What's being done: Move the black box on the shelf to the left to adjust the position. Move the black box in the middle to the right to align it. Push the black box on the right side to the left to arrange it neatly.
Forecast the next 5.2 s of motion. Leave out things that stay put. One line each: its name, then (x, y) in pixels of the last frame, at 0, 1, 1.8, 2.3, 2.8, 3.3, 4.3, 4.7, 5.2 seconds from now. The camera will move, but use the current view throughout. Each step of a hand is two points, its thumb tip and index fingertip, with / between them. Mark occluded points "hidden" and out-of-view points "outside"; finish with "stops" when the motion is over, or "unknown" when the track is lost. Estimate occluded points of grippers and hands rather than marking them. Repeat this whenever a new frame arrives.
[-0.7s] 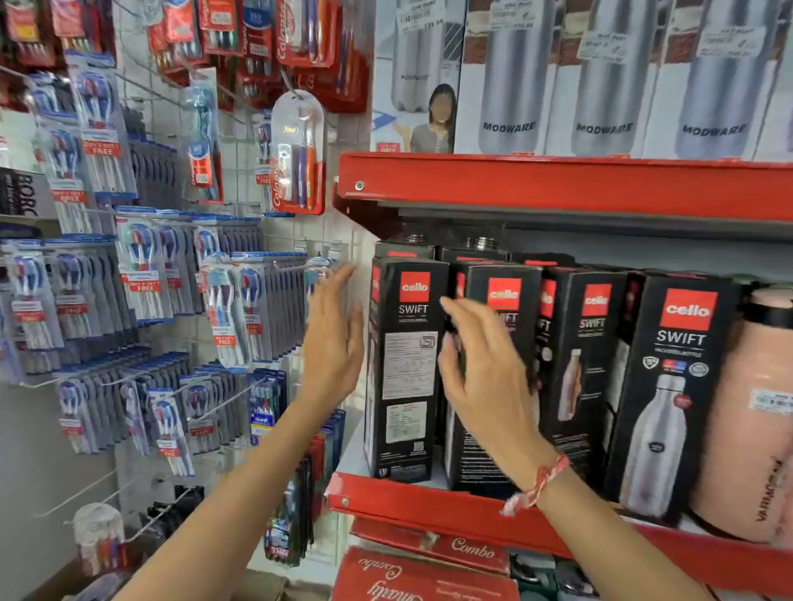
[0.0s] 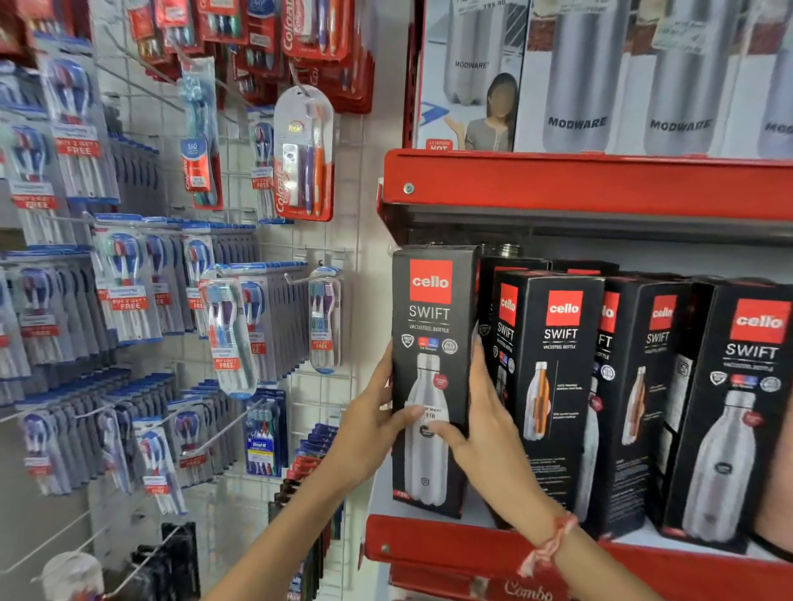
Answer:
black Cello bottle box with price sticker: (432, 375) (446, 395) stops
black Cello bottle box: (548, 397) (547, 398) (565, 387) (545, 402) stops
black Cello bottle box: (632, 406) (632, 406) (632, 406) (632, 406) (626, 402) (657, 388) (632, 403) stops
left hand: (418, 407)/(401, 343) (468, 414)/(466, 380) (544, 434)/(529, 344) (508, 438)/(498, 366) (592, 440)/(582, 394) (684, 462)/(618, 366) (606, 410)/(597, 374) (417, 437)/(404, 394) (402, 459)/(405, 409)
right hand: (429, 417)/(480, 331) (506, 438)/(583, 385) (577, 435)/(606, 342) (588, 435)/(599, 370) (600, 437)/(674, 376) (723, 458)/(751, 339) (633, 407)/(658, 335) (458, 466)/(482, 420) (474, 454)/(488, 415)

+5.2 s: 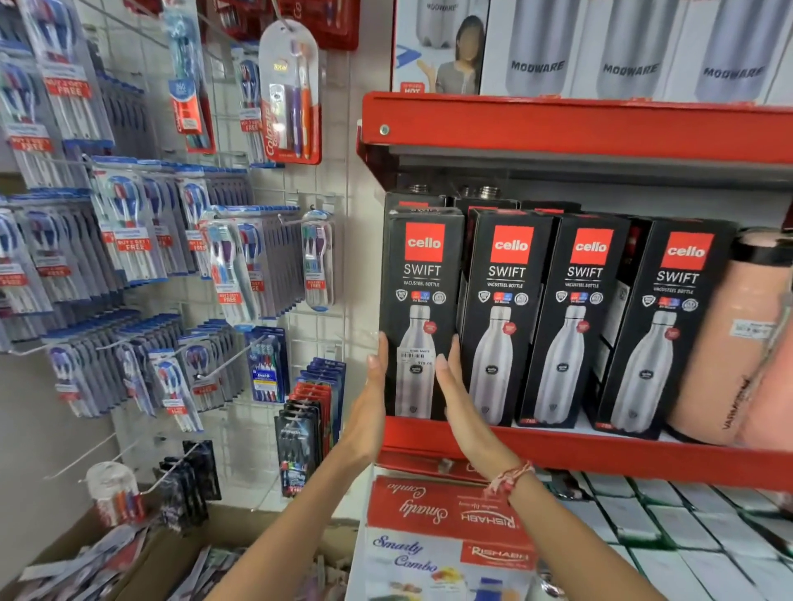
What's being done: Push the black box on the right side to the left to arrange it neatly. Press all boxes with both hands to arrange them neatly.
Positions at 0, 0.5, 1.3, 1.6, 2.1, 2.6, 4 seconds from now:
black Cello bottle box: (574, 322) (574, 322) (574, 322) (574, 322) (575, 323) (582, 324) (611, 333)
black Cello bottle box: (660, 330) (660, 330) (660, 330) (660, 330) (660, 330) (660, 330) (691, 337)
left hand: (377, 356)/(384, 325) (407, 364)/(396, 340) (476, 370)/(467, 349) (482, 372)/(482, 366) (585, 370)/(538, 351) (578, 387)/(545, 367) (672, 353)/(624, 343)
right hand: (439, 358)/(454, 332) (511, 377)/(495, 360) (522, 377)/(530, 349) (569, 376)/(549, 361) (593, 375)/(598, 350) (615, 396)/(609, 364) (750, 353)/(726, 315)

